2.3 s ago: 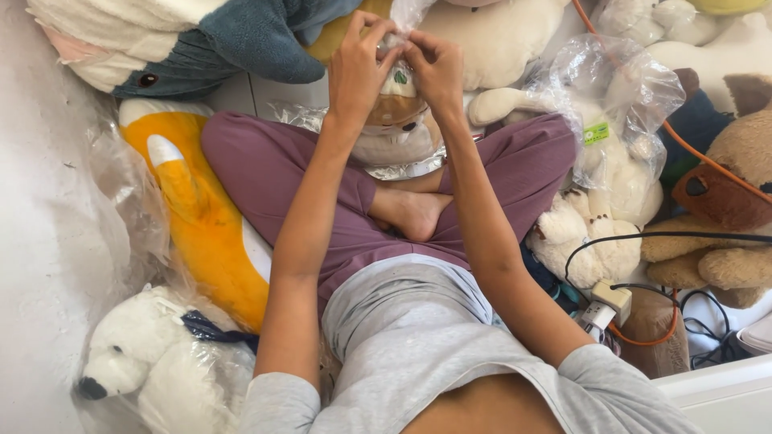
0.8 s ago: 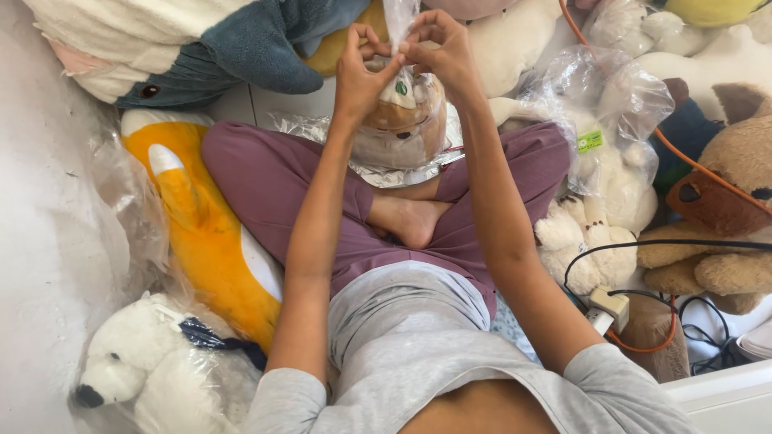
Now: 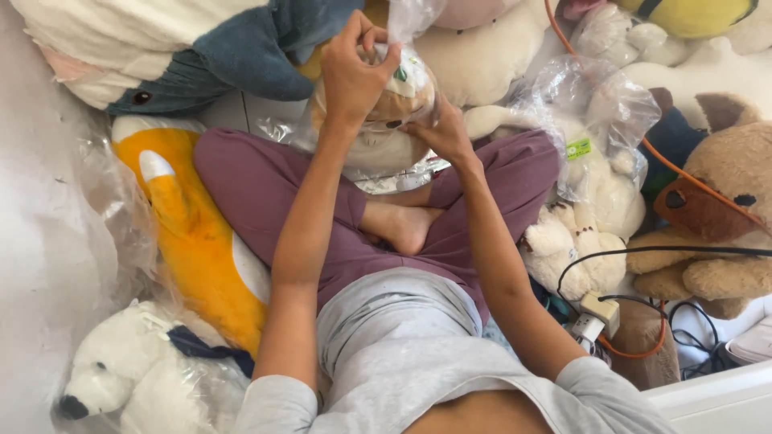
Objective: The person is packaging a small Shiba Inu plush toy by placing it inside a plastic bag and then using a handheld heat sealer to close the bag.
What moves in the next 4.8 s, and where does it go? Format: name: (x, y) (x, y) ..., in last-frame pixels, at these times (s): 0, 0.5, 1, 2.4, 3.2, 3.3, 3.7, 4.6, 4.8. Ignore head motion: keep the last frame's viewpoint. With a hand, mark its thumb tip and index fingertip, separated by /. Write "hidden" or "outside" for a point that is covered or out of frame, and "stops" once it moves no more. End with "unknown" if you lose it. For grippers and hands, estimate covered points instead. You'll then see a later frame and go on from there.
Shiba Inu plush in clear bag: (380, 118) (351, 201) (362, 201) (129, 308) (330, 214) (333, 210) (351, 211) (352, 226) (351, 227)
small white label tag: hidden hidden hidden hidden hidden hidden (460, 119) (408, 145) (407, 148)
left hand: (395, 42)/(370, 51) (379, 108)/(363, 98) (398, 111)/(373, 104) (49, 391)/(92, 380) (397, 156)/(387, 128) (389, 145)/(377, 119) (413, 127)/(408, 121) (409, 144)/(416, 138) (410, 149)/(415, 140)
right hand: (399, 126)/(421, 79) (383, 203)/(392, 191) (444, 148)/(438, 143) (432, 125)/(436, 128) (404, 162)/(409, 158) (412, 148)/(415, 152) (455, 129)/(463, 120) (425, 136)/(407, 133) (420, 144)/(405, 136)

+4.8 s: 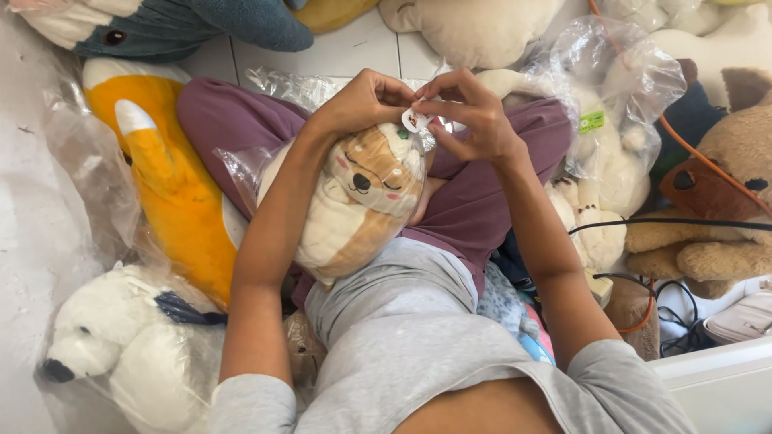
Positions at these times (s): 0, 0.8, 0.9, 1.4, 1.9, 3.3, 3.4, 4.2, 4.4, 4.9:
Shiba Inu plush in clear bag: (350, 203) (348, 202) (347, 202) (347, 203) (348, 203) (354, 200) (353, 200) (265, 210) (279, 195) (312, 191)
small white label tag: (415, 119) (436, 92) (428, 90) (404, 113) (410, 112) (440, 112) (440, 112) (425, 113) (422, 113) (413, 114)
left hand: (417, 120)/(423, 110) (405, 88)/(421, 112) (410, 103)/(423, 111) (412, 135)/(423, 120) (411, 122)/(424, 111) (444, 129)/(432, 122) (442, 129)/(433, 131) (320, 115)/(285, 135) (336, 98)/(305, 120) (409, 122)/(384, 129)
right hand: (430, 116)/(414, 106) (451, 93)/(439, 92) (451, 92)/(439, 87) (417, 113)/(408, 115) (421, 123)/(409, 127) (440, 111)/(444, 115) (440, 111)/(445, 117) (331, 99)/(324, 102) (342, 87)/(335, 86) (461, 99)/(461, 121)

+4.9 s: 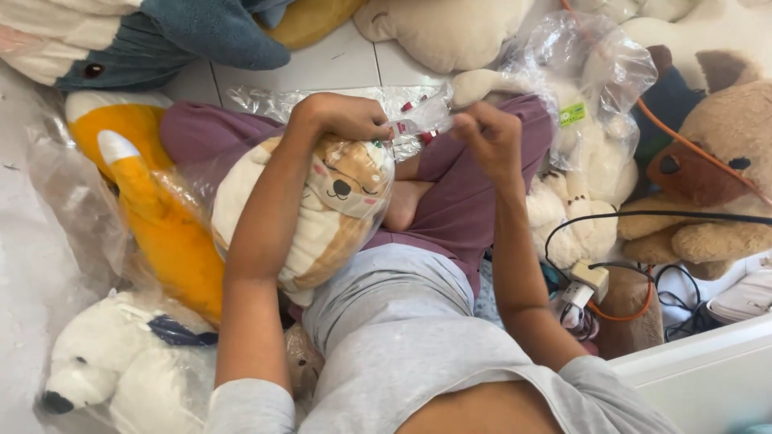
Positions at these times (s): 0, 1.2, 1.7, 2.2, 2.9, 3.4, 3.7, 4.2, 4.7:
Shiba Inu plush in clear bag: (309, 211) (307, 220) (306, 211) (320, 210) (323, 217) stops
red stapler-style sealer: (420, 123) (420, 123) (414, 105) (439, 77) (417, 146) stops
left hand: (399, 136)/(376, 143) (389, 144)/(367, 153) (385, 137)/(374, 146) (401, 147)/(389, 150) (405, 151)/(393, 151) (406, 153)/(393, 154) (410, 143)/(398, 137) (411, 154)/(388, 151) (401, 150)/(393, 150)
right hand: (449, 110)/(450, 132) (430, 107)/(418, 93) (402, 109)/(411, 90) (438, 75)/(419, 47) (415, 175)/(406, 134) (412, 169)/(405, 139) (413, 161)/(404, 134) (417, 164)/(406, 134) (416, 172)/(402, 140)

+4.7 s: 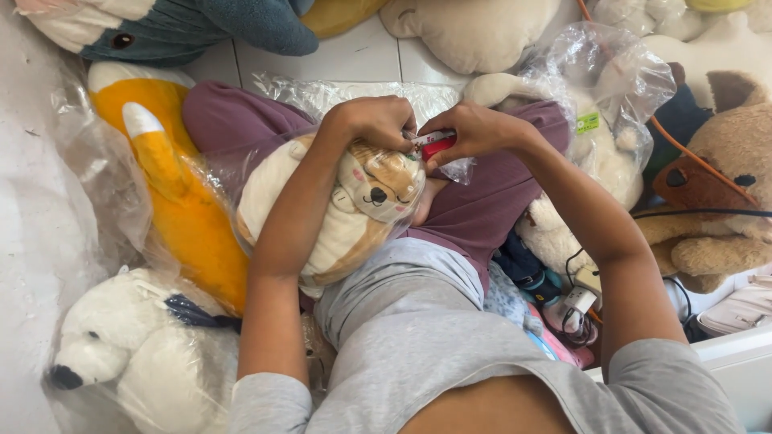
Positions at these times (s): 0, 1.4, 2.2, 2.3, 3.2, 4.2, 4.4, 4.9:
Shiba Inu plush in clear bag: (332, 215) (338, 206) (366, 96) (362, 90) (361, 98) stops
red stapler-style sealer: (437, 145) (450, 180) (397, 175) (393, 180) (395, 192) stops
left hand: (414, 151)/(405, 150) (262, 217)/(270, 214) (337, 75)/(332, 67) (347, 155)/(354, 167) (405, 157)/(407, 158) (395, 152)/(401, 153) (392, 149)/(399, 152) (383, 151)/(398, 157)
right hand: (428, 173)/(415, 141) (434, 193)/(432, 173) (393, 149)/(389, 150) (386, 154)/(382, 156) (388, 157)/(384, 165) (388, 155)/(383, 157) (390, 156)/(385, 157) (392, 168)/(391, 163)

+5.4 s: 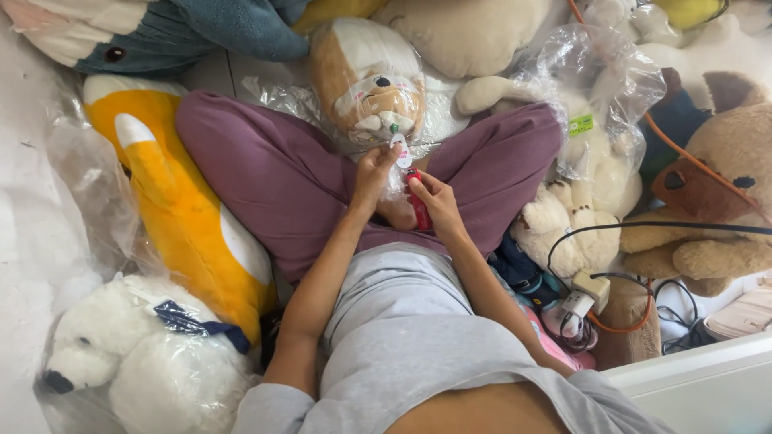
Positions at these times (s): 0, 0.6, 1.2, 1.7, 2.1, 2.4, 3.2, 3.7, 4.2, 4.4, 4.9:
Shiba Inu plush in clear bag: (368, 82) (366, 82) (374, 122) (398, 184) (403, 161) (419, 117) (396, 91) (393, 84) (392, 85) (393, 85) (404, 86)
red stapler-style sealer: (417, 200) (417, 177) (426, 117) (445, 96) stops
small white label tag: (401, 151) (390, 156) (378, 166) (356, 201) (379, 164) (418, 57) outside outside outside outside outside
left hand: (395, 141)/(399, 143) (389, 146)/(392, 150) (374, 152)/(379, 161) (364, 195)/(356, 205) (186, 138)/(304, 138) (354, 184)/(341, 108) (367, 110)/(337, 85) (322, 87)/(334, 72) (369, 108)/(338, 83) (367, 106)/(339, 86) (323, 111)/(344, 93)
right hand: (408, 177)/(410, 167) (429, 148)/(406, 158) (422, 102)/(446, 88) (454, 100)/(413, 104) (456, 114)/(427, 107) (450, 124)/(433, 111) (443, 116)/(445, 79) (438, 108)/(437, 89) (444, 108)/(446, 82) (428, 112)/(446, 78) (436, 112)/(438, 94)

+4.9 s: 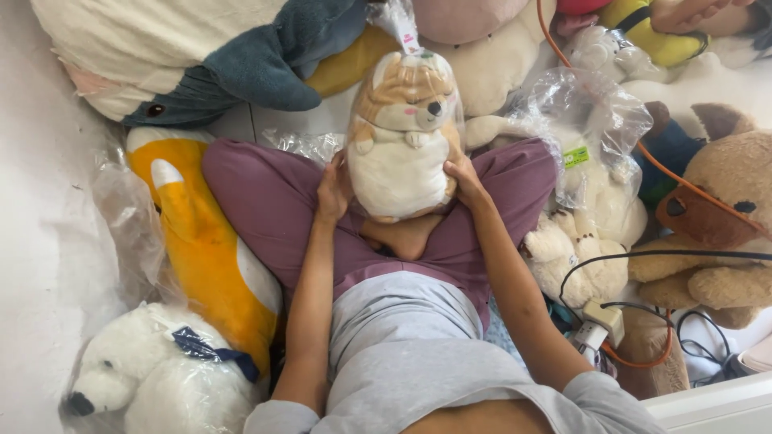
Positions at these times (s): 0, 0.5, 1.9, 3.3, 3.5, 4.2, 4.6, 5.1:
Shiba Inu plush in clear bag: (403, 137) (453, 105) hidden hidden hidden hidden hidden hidden
crumpled clear bag with green sticker: (580, 129) (580, 129) (580, 129) (580, 129) (580, 129) (580, 129) (588, 122) (589, 104)
left hand: (329, 161)/(349, 145) (397, 207)/(375, 165) outside (260, 141)/(260, 135) (265, 146)/(265, 140) stops
right hand: (433, 159)/(435, 142) (448, 156)/(448, 135) (462, 150)/(450, 129) (466, 147)/(456, 129) (555, 169)/(563, 159) (583, 151)/(612, 156) (556, 156)/(565, 151) (571, 130)/(566, 127)

